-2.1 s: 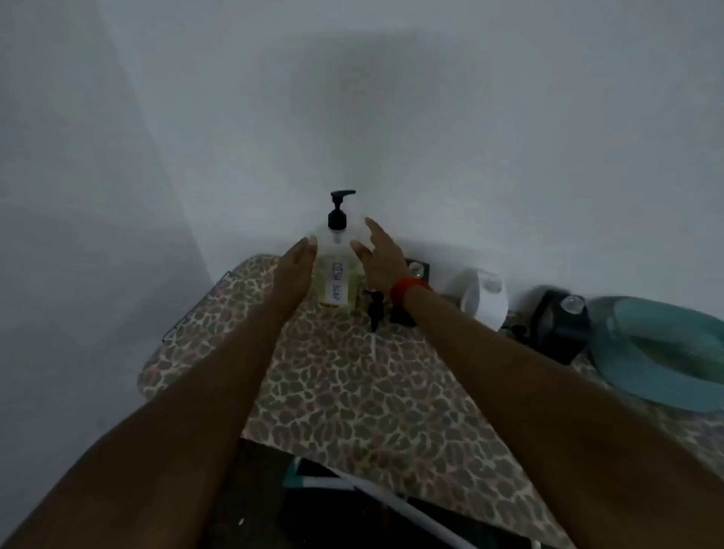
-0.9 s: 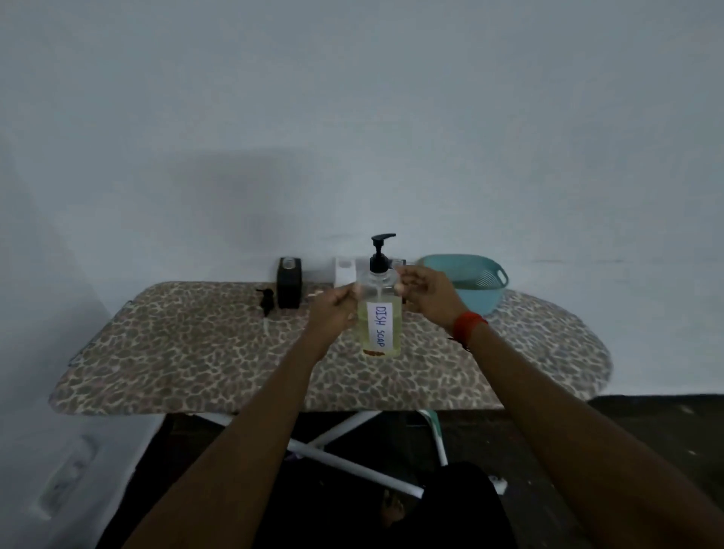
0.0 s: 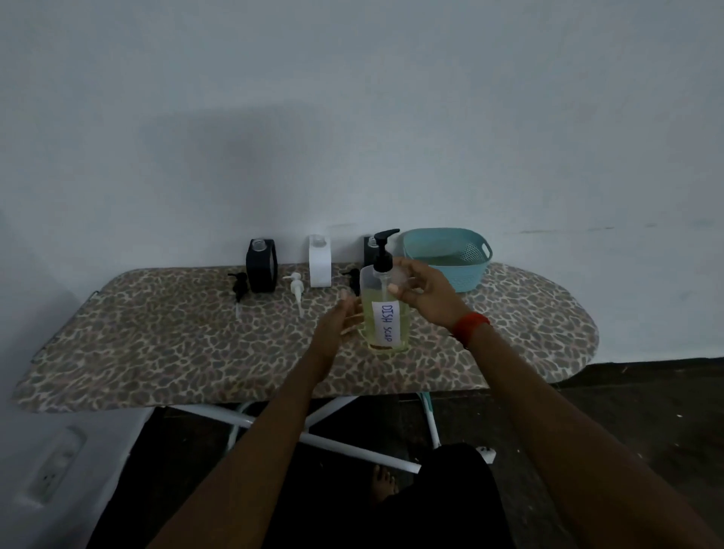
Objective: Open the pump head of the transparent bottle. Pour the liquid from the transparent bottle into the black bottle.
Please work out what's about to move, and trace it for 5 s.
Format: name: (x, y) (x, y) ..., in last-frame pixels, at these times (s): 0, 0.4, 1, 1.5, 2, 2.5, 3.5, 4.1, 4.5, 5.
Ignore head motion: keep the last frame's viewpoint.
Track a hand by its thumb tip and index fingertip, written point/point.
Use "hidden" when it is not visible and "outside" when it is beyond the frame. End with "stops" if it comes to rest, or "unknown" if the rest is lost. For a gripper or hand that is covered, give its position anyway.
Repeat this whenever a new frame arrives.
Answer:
transparent dish soap bottle: (385, 311) (364, 300) (369, 306) (354, 295) (352, 306) (346, 310) (346, 331) (346, 333) (348, 339) (339, 338)
black pump head with long tube: (384, 251) (364, 212) (378, 207) (355, 196) (356, 211) (347, 214) (359, 129) (353, 130) (375, 122) (412, 204)
left hand: (344, 292)/(366, 303) (335, 274)/(372, 285) (333, 283)/(366, 282) (318, 275)/(348, 282) (314, 288)/(347, 304) (314, 292)/(344, 309) (315, 312)/(340, 324) (310, 325)/(335, 339) (317, 321)/(335, 338) (309, 319)/(332, 334)
right hand: (389, 287)/(389, 266) (378, 256)/(372, 237) (348, 222)/(389, 244) (346, 225)/(355, 204) (348, 239)/(365, 206) (323, 231)/(334, 216) (347, 137)/(352, 126) (342, 143)/(347, 129) (368, 132)/(375, 116) (401, 204)/(413, 203)

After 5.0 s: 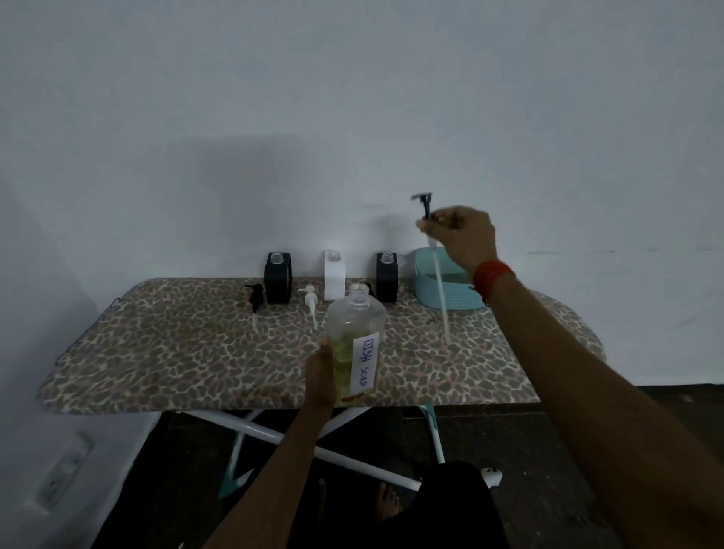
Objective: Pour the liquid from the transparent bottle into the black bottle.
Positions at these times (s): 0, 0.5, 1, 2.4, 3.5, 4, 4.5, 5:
transparent dish soap bottle: (355, 349) (370, 328) (378, 330) (464, 317) stops
black pump head with long tube: (429, 223) (456, 310) hidden (436, 317) stops
black square bottle: (278, 278) (278, 278) (278, 278) (278, 278) (277, 276) (274, 275) (335, 334) (335, 331)
left hand: (328, 329)/(348, 345) (350, 312)/(364, 326) (346, 322)/(375, 327) (366, 361)/(336, 337) (266, 354)/(248, 337) (267, 351)/(246, 333) (268, 350)/(247, 339) (356, 351)/(320, 313)
right hand: (419, 222)/(429, 222) (460, 321)/(462, 314) (416, 298)/(405, 281) (459, 303)/(479, 286) (258, 274)/(285, 259) (263, 272)/(278, 258) (345, 332)/(341, 306) (334, 338)/(341, 308)

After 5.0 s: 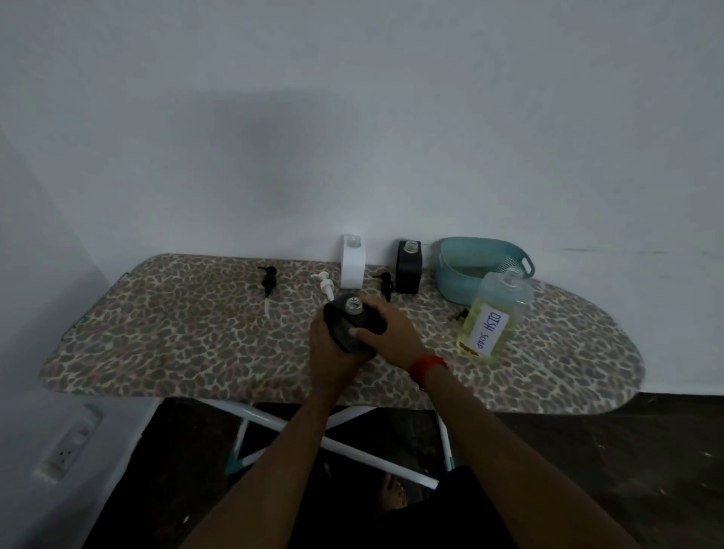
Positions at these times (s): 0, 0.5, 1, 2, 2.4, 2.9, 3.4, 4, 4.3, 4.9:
transparent dish soap bottle: (494, 317) (495, 318) (493, 314) (410, 310) (406, 309) (401, 305) stops
black square bottle: (353, 324) (354, 325) (351, 328) (339, 328) stops
left hand: (374, 347)/(338, 304) (376, 353)/(339, 309) (372, 354)/(341, 308) (354, 358)/(323, 310) (353, 358)/(324, 310) (355, 356)/(325, 307) (355, 357)/(324, 311) (353, 359)/(328, 308) (353, 358)/(325, 307) (354, 357)/(331, 307)
right hand: (352, 333)/(361, 301) (483, 284)/(532, 271) (481, 293)/(494, 280) (379, 321)/(379, 277) (379, 327)/(370, 276) (376, 327)/(363, 276) (380, 325)/(367, 276) (381, 324)/(366, 273) stops

